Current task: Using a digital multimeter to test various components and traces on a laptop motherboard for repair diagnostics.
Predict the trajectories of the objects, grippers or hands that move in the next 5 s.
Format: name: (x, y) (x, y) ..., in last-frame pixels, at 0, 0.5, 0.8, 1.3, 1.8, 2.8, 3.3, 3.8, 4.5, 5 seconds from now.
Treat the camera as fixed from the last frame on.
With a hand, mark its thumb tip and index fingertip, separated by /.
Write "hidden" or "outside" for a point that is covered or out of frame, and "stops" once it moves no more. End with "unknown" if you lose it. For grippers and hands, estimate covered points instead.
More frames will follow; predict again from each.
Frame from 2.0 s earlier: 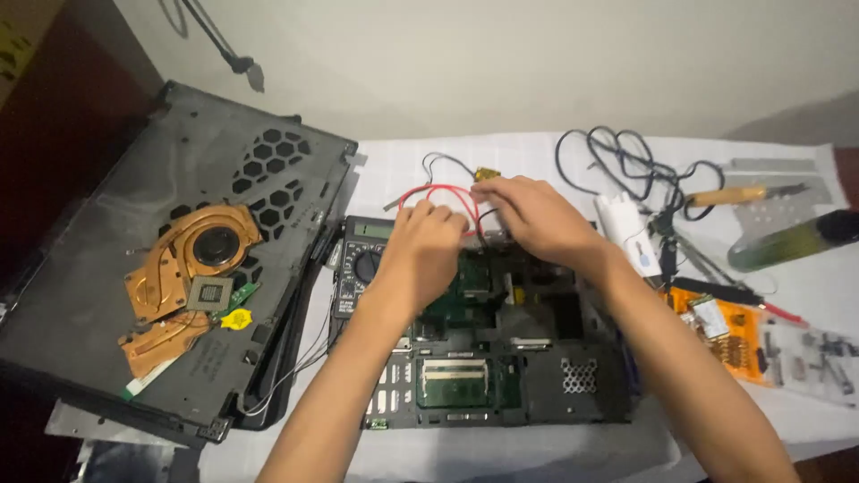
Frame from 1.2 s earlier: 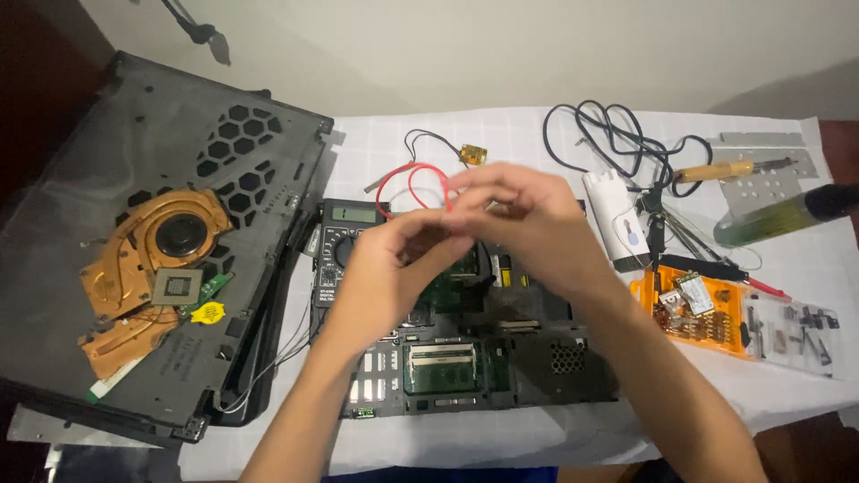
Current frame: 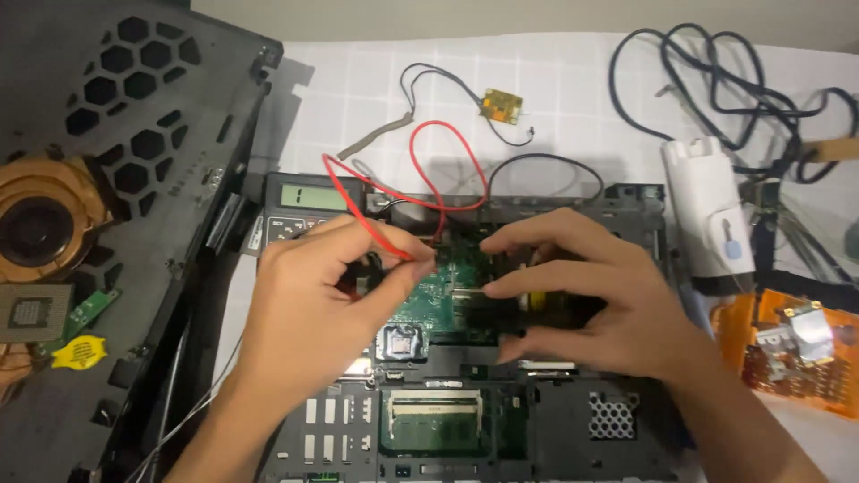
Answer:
black digital multimeter: (306, 235) (306, 235) (323, 252) (311, 300) (405, 404) (403, 426) stops
red test probe with lead: (383, 237) (360, 232) (321, 205) (312, 145) (310, 342) (471, 191) (469, 201) (472, 204) (479, 211) (494, 211)
black test probe with lead: (497, 246) (537, 254) (542, 260) (541, 253) (542, 317) (545, 220) (551, 218) (558, 213) (550, 219) (555, 212)
left hand: (419, 263)/(424, 258) (400, 251)/(399, 247) (357, 223)/(350, 229) (317, 188)/(304, 191) (342, 334)/(335, 332) (503, 214)/(504, 207) (504, 218)/(518, 222) (498, 227)/(503, 223) (494, 235)/(509, 229) (514, 229)/(524, 227)
right hand: (500, 351)/(490, 296) (606, 296)/(555, 270) (598, 238)/(549, 256) (573, 222)/(546, 255) (592, 365)/(554, 338) (562, 224)/(547, 215) (567, 215)/(549, 200) (570, 210)/(556, 195) (566, 219)/(551, 203) (568, 213)/(556, 195)

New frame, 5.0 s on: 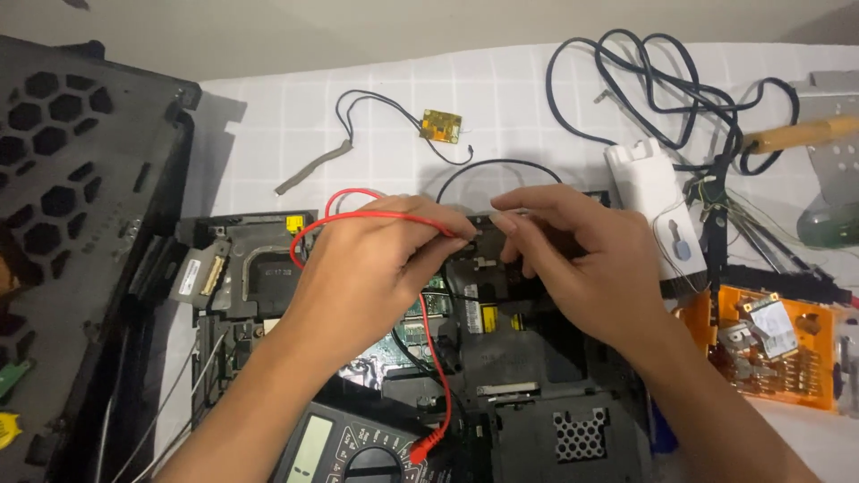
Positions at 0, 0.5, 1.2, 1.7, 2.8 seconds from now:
red test probe with lead: (436, 225) (444, 214) (430, 219) (432, 224) (402, 215)
black test probe with lead: (499, 221) (496, 244) (481, 244) (481, 239) (461, 283)
left hand: (457, 242)/(468, 239) (459, 227)/(442, 217) (462, 235)/(441, 231) (461, 241)/(456, 237) (432, 234)/(414, 259)
right hand: (507, 222)/(495, 204) (475, 256)/(478, 242) (483, 252)/(477, 241) (481, 245)/(473, 229) outside/(472, 402)

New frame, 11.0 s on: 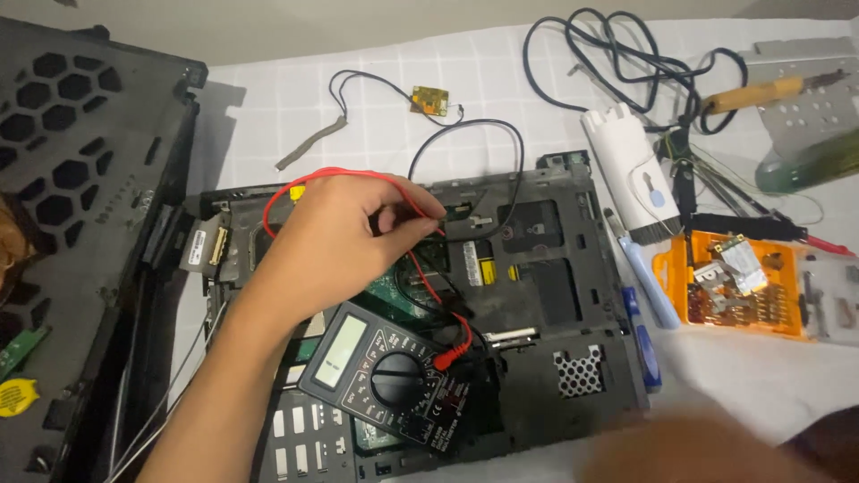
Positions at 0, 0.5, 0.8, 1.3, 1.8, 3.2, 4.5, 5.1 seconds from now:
red test probe with lead: (417, 209) (401, 192) (399, 184) (410, 196) (411, 199) (391, 224) (396, 232) (406, 224)
black test probe with lead: (463, 239) (456, 300) (460, 302) (456, 302) (457, 302) (456, 309) (457, 307) (465, 300)
left hand: (427, 227)/(422, 240) (415, 213)/(423, 217) (412, 207)/(382, 225) (410, 213)/(389, 235) (409, 215)/(382, 239) (390, 243)/(394, 251) (404, 256)/(405, 251) (399, 256)/(406, 251)
right hand: (647, 475)/(582, 457) (452, 316)/(457, 282) (469, 301)/(455, 283) stops

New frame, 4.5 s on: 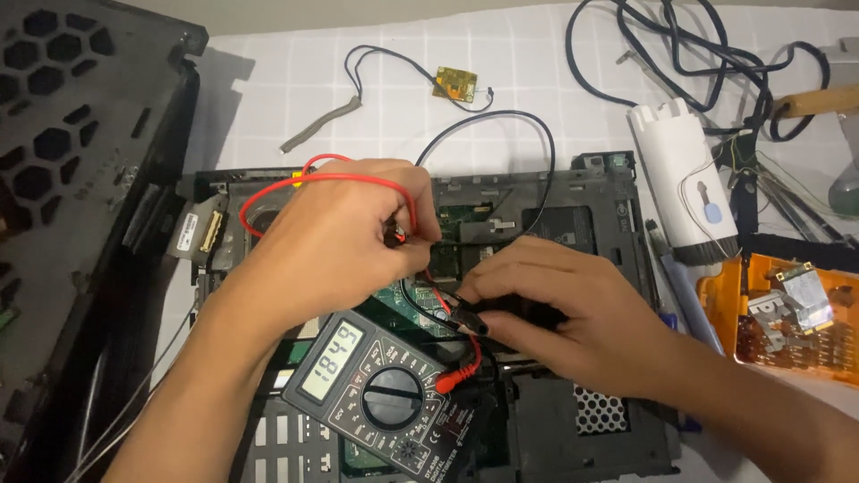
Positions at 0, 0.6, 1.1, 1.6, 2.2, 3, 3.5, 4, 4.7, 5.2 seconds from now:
red test probe with lead: (405, 228) (416, 220) (418, 220) (419, 227) (413, 221) (403, 226) (401, 225) (392, 216) stops
black test probe with lead: (467, 318) (474, 312) (487, 311) (480, 314) (479, 316) (473, 317) (473, 318) (469, 319) stops
left hand: (412, 255)/(414, 250) (406, 255)/(414, 251) (404, 253)/(417, 253) (403, 255)/(416, 256) (401, 252)/(409, 254) (401, 256)/(399, 258) (402, 249)/(408, 248) (398, 241)/(400, 243) (400, 231)/(412, 224) (392, 238)/(411, 225)

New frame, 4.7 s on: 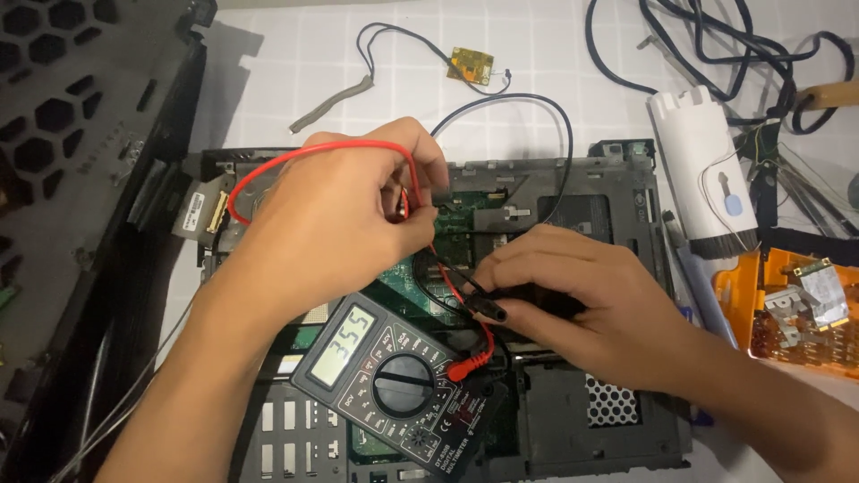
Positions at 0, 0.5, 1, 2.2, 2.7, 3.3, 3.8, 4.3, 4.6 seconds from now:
left hand: (414, 216)/(426, 209) (407, 223)/(425, 210) (409, 227)/(426, 206) (409, 227)/(425, 209) (412, 226)/(427, 208) (403, 227)/(427, 206) stops

